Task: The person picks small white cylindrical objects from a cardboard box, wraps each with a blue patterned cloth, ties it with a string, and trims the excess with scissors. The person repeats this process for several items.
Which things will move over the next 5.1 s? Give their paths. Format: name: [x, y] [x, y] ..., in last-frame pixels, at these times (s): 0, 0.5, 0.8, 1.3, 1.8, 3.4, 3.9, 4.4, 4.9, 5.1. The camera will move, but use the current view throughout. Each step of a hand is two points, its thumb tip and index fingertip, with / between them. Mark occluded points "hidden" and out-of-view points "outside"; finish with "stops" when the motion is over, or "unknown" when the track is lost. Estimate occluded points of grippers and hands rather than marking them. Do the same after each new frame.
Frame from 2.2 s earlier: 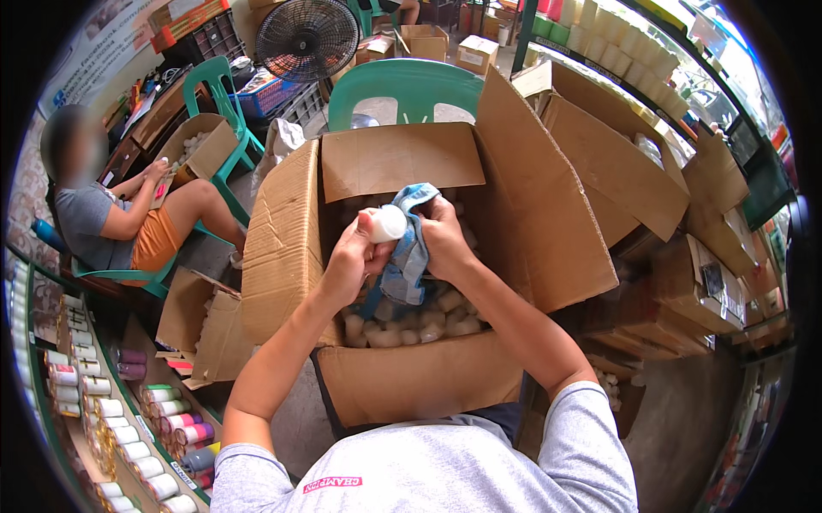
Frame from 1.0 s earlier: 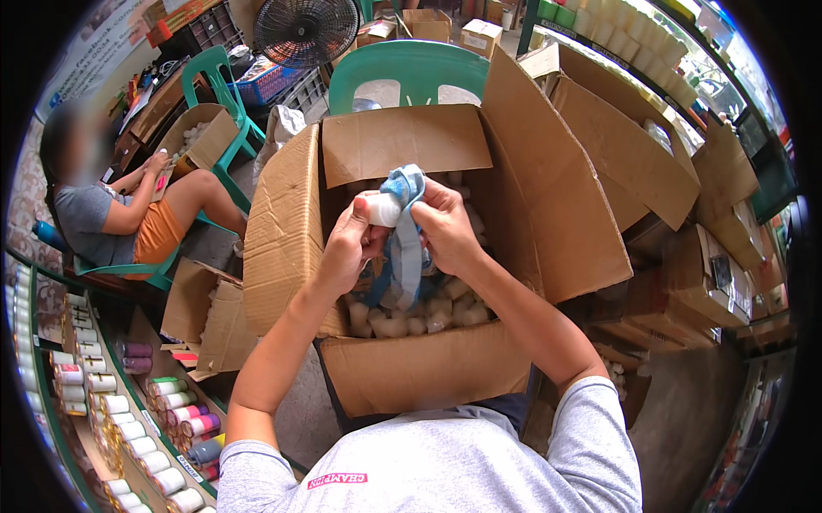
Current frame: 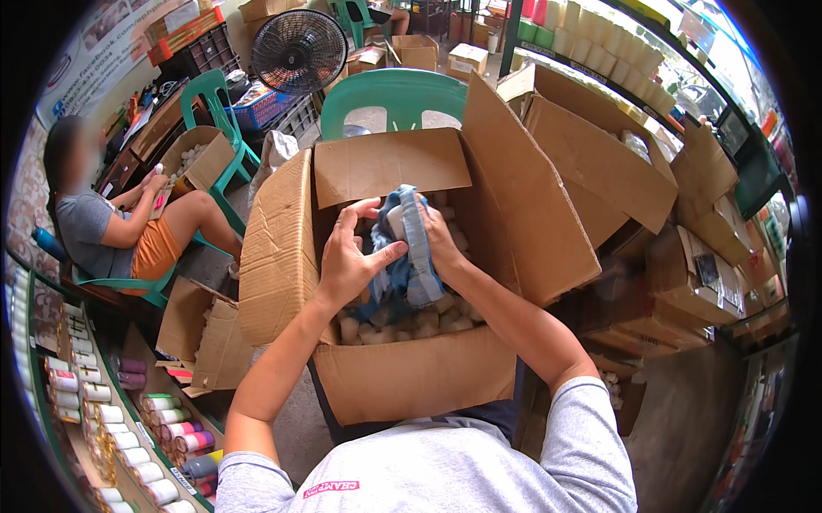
small white cylindrical candle: [397, 222] [386, 219] [383, 220] [378, 220] [330, 202] [350, 217] [355, 219] [358, 216] [362, 218] [368, 220]
blue patterned cloth: [406, 256] [410, 256] [398, 250] [393, 258] [369, 272] stops
white string: hidden hidden hidden hidden [384, 298] [383, 231] [373, 229] [411, 290] [415, 287] [406, 287]
left hand: [402, 245]/[382, 209] [395, 236]/[377, 208] [384, 245]/[376, 211] [381, 225]/[376, 206] [314, 201]/[338, 188] [333, 203]/[359, 205] [334, 203]/[361, 208] [342, 206]/[366, 207] [352, 212]/[366, 204] [361, 215]/[363, 202]
right hand: [407, 200]/[392, 210] [399, 213]/[384, 211] [389, 212]/[376, 210] [395, 220]/[396, 200] [366, 252]/[368, 251] [386, 232]/[395, 227] [383, 234]/[393, 229] [378, 227]/[382, 221] [379, 231]/[391, 216] [378, 235]/[389, 207]

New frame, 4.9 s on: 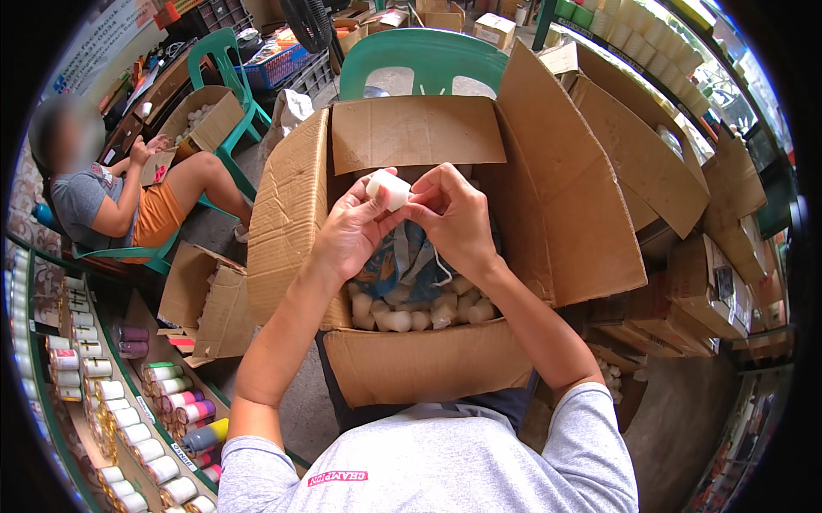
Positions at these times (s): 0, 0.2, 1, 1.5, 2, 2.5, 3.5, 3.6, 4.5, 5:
small white cylindrical candle: [388, 190] [395, 193] [394, 219] [394, 233] [384, 214] [376, 211] [373, 207] [375, 205] [388, 223] [395, 236]
white string: [443, 272] [433, 271] [422, 190] [410, 216] [411, 208] [402, 198] [409, 196] [408, 194] [410, 212] [413, 213]
left hand: [378, 184]/[393, 174] [388, 187]/[390, 172] [405, 202]/[409, 203] [403, 205]/[403, 207] [406, 205]/[402, 201] [399, 195]/[393, 195] [405, 197]/[394, 193] [407, 196]/[396, 190] [406, 209]/[401, 213] [402, 208]/[404, 215]
right hand: [407, 207]/[422, 190] [405, 210]/[421, 180] [441, 182]/[444, 186] [421, 215]/[419, 207] [416, 194]/[418, 195] [406, 199]/[408, 198] [414, 190]/[416, 192] [411, 195]/[414, 195] [421, 213]/[424, 210] [426, 204]/[431, 199]

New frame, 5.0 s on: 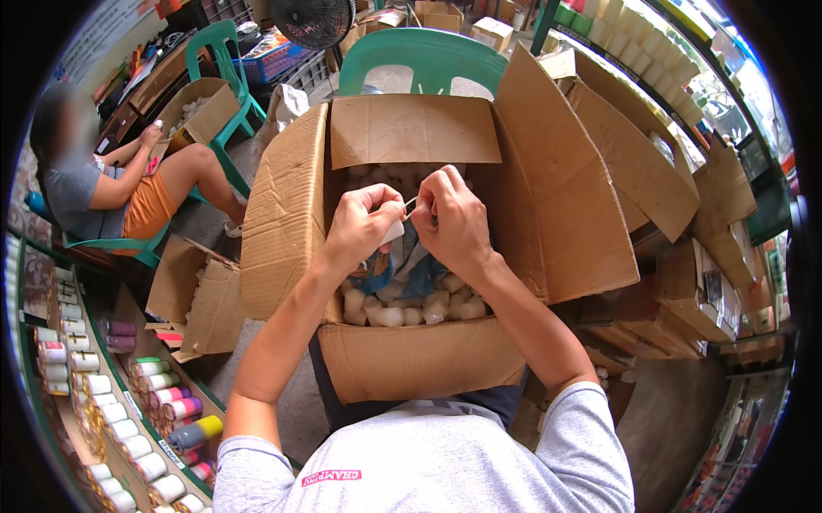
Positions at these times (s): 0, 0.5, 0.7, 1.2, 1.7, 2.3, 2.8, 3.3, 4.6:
small white cylindrical candle: [392, 231] [388, 178] [362, 166] [383, 186] [394, 185] [379, 189] [388, 192] [401, 206] [342, 161]
white string: [410, 209] [392, 227] [391, 203] [390, 258] [400, 258] [386, 257] [386, 251] [391, 263] [388, 206]
blue-handled scissors: hidden hidden hidden hidden hidden hidden [478, 198] [504, 170] [428, 227]
left hand: [399, 204]/[401, 210] [386, 182]/[368, 156] [366, 174]/[357, 149] [377, 187]/[393, 170] [390, 181]/[408, 174] [378, 182]/[396, 182] [393, 199]/[398, 180] [410, 220]/[408, 191] [330, 169]/[337, 158]
right hand: [423, 201]/[429, 195] [399, 206]/[402, 209] [407, 236]/[407, 239] [465, 284]/[463, 277] [465, 263]/[475, 252] [467, 280]/[456, 257] [472, 228]/[462, 205] [470, 163]/[487, 139] [451, 245]/[425, 216]

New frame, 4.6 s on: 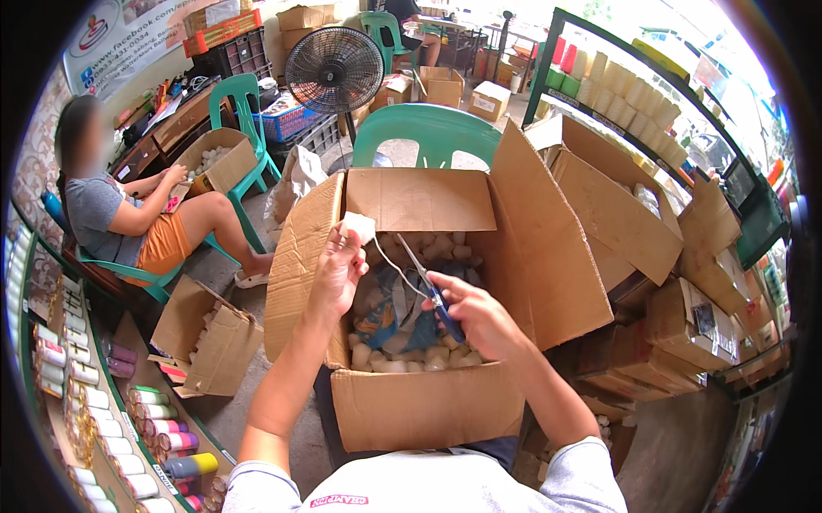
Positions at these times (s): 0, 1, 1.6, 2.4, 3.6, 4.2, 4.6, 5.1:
small white cylindrical candle: [358, 228] [372, 240] [552, 399] hidden hidden hidden hidden hidden
blue patterned cloth: [398, 312] [398, 312] [398, 312] [398, 312] [400, 288] [424, 280] [438, 264] [428, 278]
white string: [397, 269] [404, 257] [411, 301] [361, 297] [360, 289] [385, 346] [384, 349] [394, 356]
blue-handled scissors: [430, 289] [438, 285] [459, 320] stops
left hand: [349, 235]/[354, 226] [371, 247]/[372, 228] [407, 295]/[403, 275] [355, 241]/[359, 244] [344, 234]/[349, 236] [408, 270]/[396, 243] [405, 271]/[399, 240] [407, 292]/[417, 259]
right hand: [450, 303]/[428, 278] [418, 280]/[426, 288] [556, 406]/[535, 395] [398, 289]/[416, 298] [412, 262]/[391, 243] [416, 259]/[404, 254] [427, 251]/[421, 236] [424, 259]/[417, 252]

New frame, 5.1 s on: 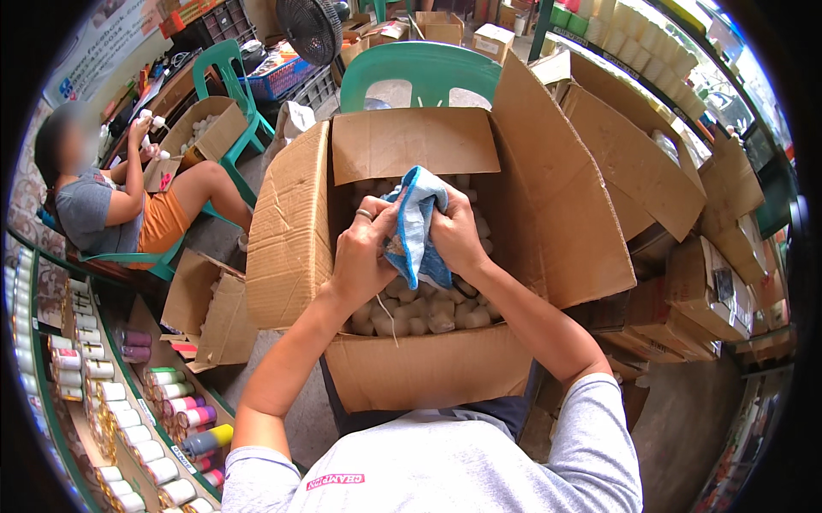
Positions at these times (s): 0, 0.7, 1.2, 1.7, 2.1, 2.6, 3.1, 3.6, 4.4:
small white cylindrical candle: [382, 205] [384, 206] [372, 190] [348, 186] [366, 193] [373, 197] stops
blue patterned cloth: [416, 228] [419, 224] [409, 253] stops
white string: [388, 317] [382, 312] [383, 296] [411, 251] [429, 263] [403, 189] [403, 189] [401, 196] [401, 203]
left hand: [400, 244]/[408, 206] [392, 217]/[386, 185] [383, 196]/[362, 156] [332, 180]/[336, 180] [342, 183]/[365, 179] [350, 185]/[375, 190] [354, 187]/[383, 195] [353, 185]/[381, 194] [362, 190]/[373, 186]
right hand: [417, 206]/[408, 198] [445, 199]/[432, 171] [362, 256]/[368, 227] [412, 217]/[400, 216] [417, 200]/[407, 200] [422, 187]/[426, 183] [417, 188]/[421, 183] [410, 195]/[415, 191] [411, 203]/[410, 195]

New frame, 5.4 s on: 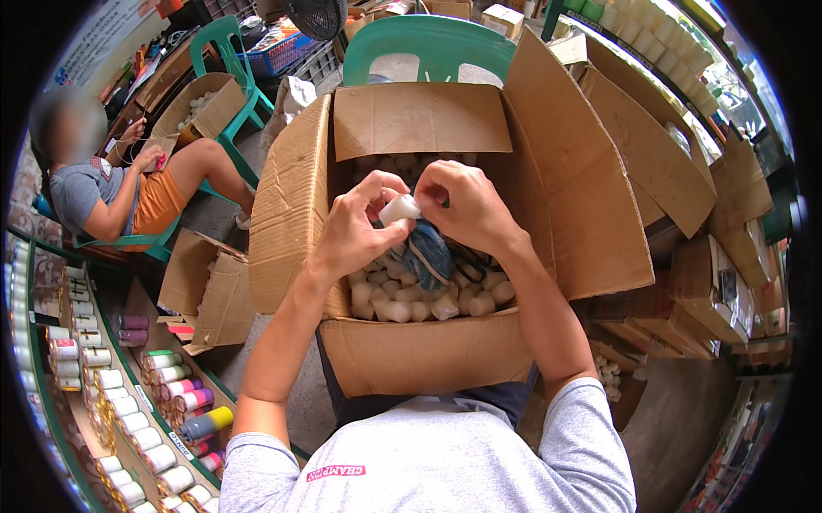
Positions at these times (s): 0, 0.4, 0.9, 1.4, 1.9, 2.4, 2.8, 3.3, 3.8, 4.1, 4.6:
small white cylindrical candle: [399, 212] [385, 206] [391, 218] [392, 218] [375, 203] [385, 220] [374, 200] [370, 197] [385, 221] [379, 215] [384, 214]
white string: [430, 269] [376, 258] [402, 194] [403, 189] [402, 187] [400, 182] [402, 188] [404, 183] [395, 183] stops
left hand: [403, 220]/[404, 193] [386, 184]/[397, 188] [393, 189]/[393, 186] [395, 190]/[393, 188] [397, 190]/[393, 190] [395, 181]/[396, 189] [398, 181]/[391, 186] [401, 186]/[396, 183] [395, 187]/[388, 181] [381, 177]/[387, 173] [390, 181]/[388, 183]
right hand: [425, 194]/[427, 190] [418, 195]/[416, 189] [416, 192]/[416, 187] [409, 187]/[414, 180] [410, 189]/[412, 186] [411, 190]/[409, 182] [411, 185]/[411, 180] [405, 184]/[409, 182] [396, 193]/[404, 192] [405, 194]/[407, 192] [401, 196]/[411, 195]

